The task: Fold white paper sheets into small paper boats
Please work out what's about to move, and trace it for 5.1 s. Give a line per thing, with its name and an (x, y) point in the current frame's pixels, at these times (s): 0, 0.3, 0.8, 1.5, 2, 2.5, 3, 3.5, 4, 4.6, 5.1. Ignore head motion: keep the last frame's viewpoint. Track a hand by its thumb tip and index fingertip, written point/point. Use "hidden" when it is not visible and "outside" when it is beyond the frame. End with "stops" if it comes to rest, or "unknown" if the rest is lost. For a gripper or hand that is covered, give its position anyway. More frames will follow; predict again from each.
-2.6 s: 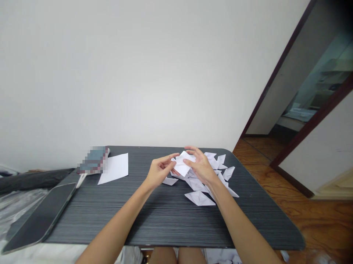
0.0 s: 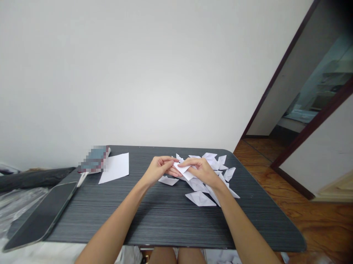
folded white paper: (184, 171) (184, 173) (183, 169) (183, 169) (180, 165) (179, 165) (174, 172) (169, 206) (171, 213) stops
left hand: (177, 161)/(181, 163) (178, 163)/(181, 164) (174, 164)/(179, 156) (173, 163)/(180, 156) (174, 160)/(177, 159) (175, 161)/(177, 159) (175, 162)/(176, 160) (166, 196)/(170, 195) (168, 224)/(173, 209) (168, 225)/(172, 209) (162, 220)/(169, 215)
right hand: (185, 168)/(178, 166) (186, 169)/(177, 170) (184, 167)/(178, 159) (186, 161)/(180, 162) (182, 162)/(179, 158) (180, 163)/(180, 159) (177, 167)/(180, 168) (170, 195)/(167, 198) (172, 220)/(167, 213) (172, 229)/(167, 214) (176, 215)/(170, 218)

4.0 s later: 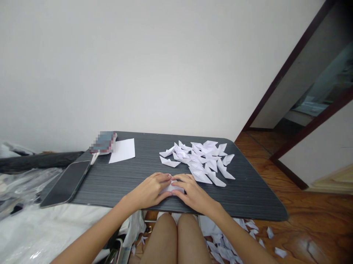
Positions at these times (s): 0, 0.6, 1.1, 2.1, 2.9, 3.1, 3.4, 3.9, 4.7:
folded white paper: (173, 187) (173, 188) (172, 187) (171, 189) (176, 187) (174, 189) (174, 195) (174, 187) (174, 190)
left hand: (171, 194)/(174, 184) (170, 196)/(174, 184) (165, 191)/(171, 189) (160, 184)/(164, 185) (169, 187)/(171, 187) (165, 189)/(169, 192) (167, 198)/(170, 201) (165, 188)/(167, 187) (168, 197)/(168, 191)
right hand: (174, 192)/(170, 186) (173, 198)/(169, 187) (177, 188)/(172, 191) (188, 199)/(178, 192) (182, 190)/(180, 188) (183, 191)/(177, 190) (183, 200)/(178, 203) (184, 189)/(182, 187) (187, 193)/(182, 187)

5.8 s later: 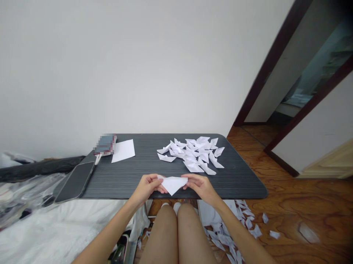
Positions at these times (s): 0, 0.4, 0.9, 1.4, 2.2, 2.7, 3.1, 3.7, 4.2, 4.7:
folded white paper: (173, 184) (173, 187) (174, 182) (173, 178) (172, 180) (175, 181) (172, 172) (176, 150) (177, 141) (176, 144)
left hand: (165, 179)/(168, 180) (166, 180)/(167, 180) (162, 183)/(164, 179) (162, 180)/(163, 182) (162, 196)/(162, 185) (173, 184)/(172, 184) (170, 176)/(171, 178) (176, 158)/(177, 160) (175, 137)/(176, 133) (173, 142)/(175, 141)
right hand: (186, 184)/(182, 175) (182, 182)/(179, 181) (187, 181)/(183, 179) (185, 178)/(183, 180) (183, 190)/(180, 182) (185, 188)/(179, 181) (173, 175)/(173, 176) (177, 154)/(177, 162) (178, 139)/(177, 133) (181, 143)/(176, 140)

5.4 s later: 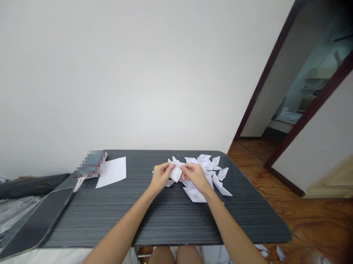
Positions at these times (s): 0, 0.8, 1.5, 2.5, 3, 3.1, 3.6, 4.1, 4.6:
folded white paper: (176, 173) (176, 210) (176, 213) (173, 212) (174, 214) (173, 216) (177, 207) (175, 217) (174, 217)
left hand: (176, 166)/(178, 170) (169, 214)/(176, 204) (169, 215)/(174, 216) (164, 208)/(162, 205) (166, 211)/(167, 205) (167, 210)/(166, 209) (170, 203)/(169, 208) (167, 222)/(173, 221) (169, 222)/(172, 223)
right hand: (180, 167)/(180, 172) (181, 201)/(180, 203) (184, 212)/(180, 217) (180, 207)/(184, 207) (173, 208)/(176, 203) (172, 208)/(175, 203) (180, 205)/(183, 214) (185, 222)/(178, 223) (181, 218)/(179, 227)

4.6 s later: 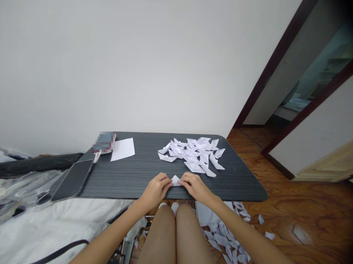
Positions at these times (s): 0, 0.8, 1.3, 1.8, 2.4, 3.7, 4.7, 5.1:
folded white paper: (175, 181) (174, 181) (178, 180) (175, 161) (174, 150) (179, 155) stops
left hand: (171, 184)/(173, 185) (167, 182)/(172, 176) (177, 183)/(174, 183) (173, 165)/(175, 170) (172, 146)/(174, 147) (183, 157)/(180, 165) (177, 156)/(178, 147) (175, 155)/(175, 150)
right hand: (180, 182)/(179, 187) (181, 180)/(179, 178) (186, 178)/(182, 177) (174, 164)/(172, 168) (179, 148)/(173, 147) (179, 148)/(178, 153) (176, 154)/(174, 151) (177, 154)/(177, 150)

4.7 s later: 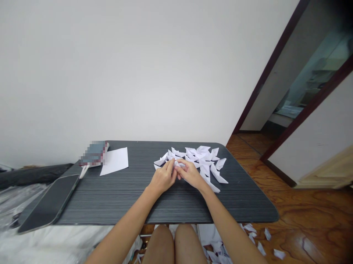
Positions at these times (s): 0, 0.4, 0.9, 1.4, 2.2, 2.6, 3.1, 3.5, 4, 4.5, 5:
left hand: (175, 169)/(177, 159) (174, 168)/(174, 162) (171, 166)/(176, 161) (170, 178)/(175, 169) (167, 175)/(172, 170) (171, 173)/(171, 170) (166, 173)/(168, 170) (165, 172)/(169, 170) (166, 171)/(170, 171) (172, 171)/(172, 167) (172, 170)/(173, 170)
right hand: (175, 167)/(172, 163) (176, 167)/(175, 163) (179, 169)/(177, 169) (176, 177)/(180, 176) (177, 175)/(173, 174) (176, 172)/(176, 174) (177, 173)/(177, 173) (177, 173)/(177, 173) (176, 172)/(176, 174) (175, 170)/(178, 172) (175, 168)/(178, 165)

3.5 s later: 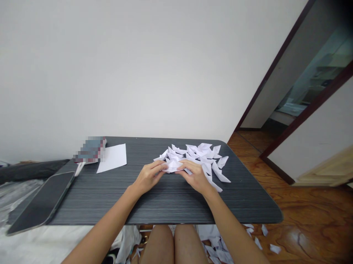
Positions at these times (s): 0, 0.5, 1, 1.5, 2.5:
left hand: (165, 171)/(169, 169) (166, 170)/(169, 169) (172, 170)/(172, 166) stops
right hand: (177, 172)/(177, 172) (177, 171)/(176, 173) (176, 169)/(179, 171) (176, 167)/(179, 164) (176, 168)/(175, 171)

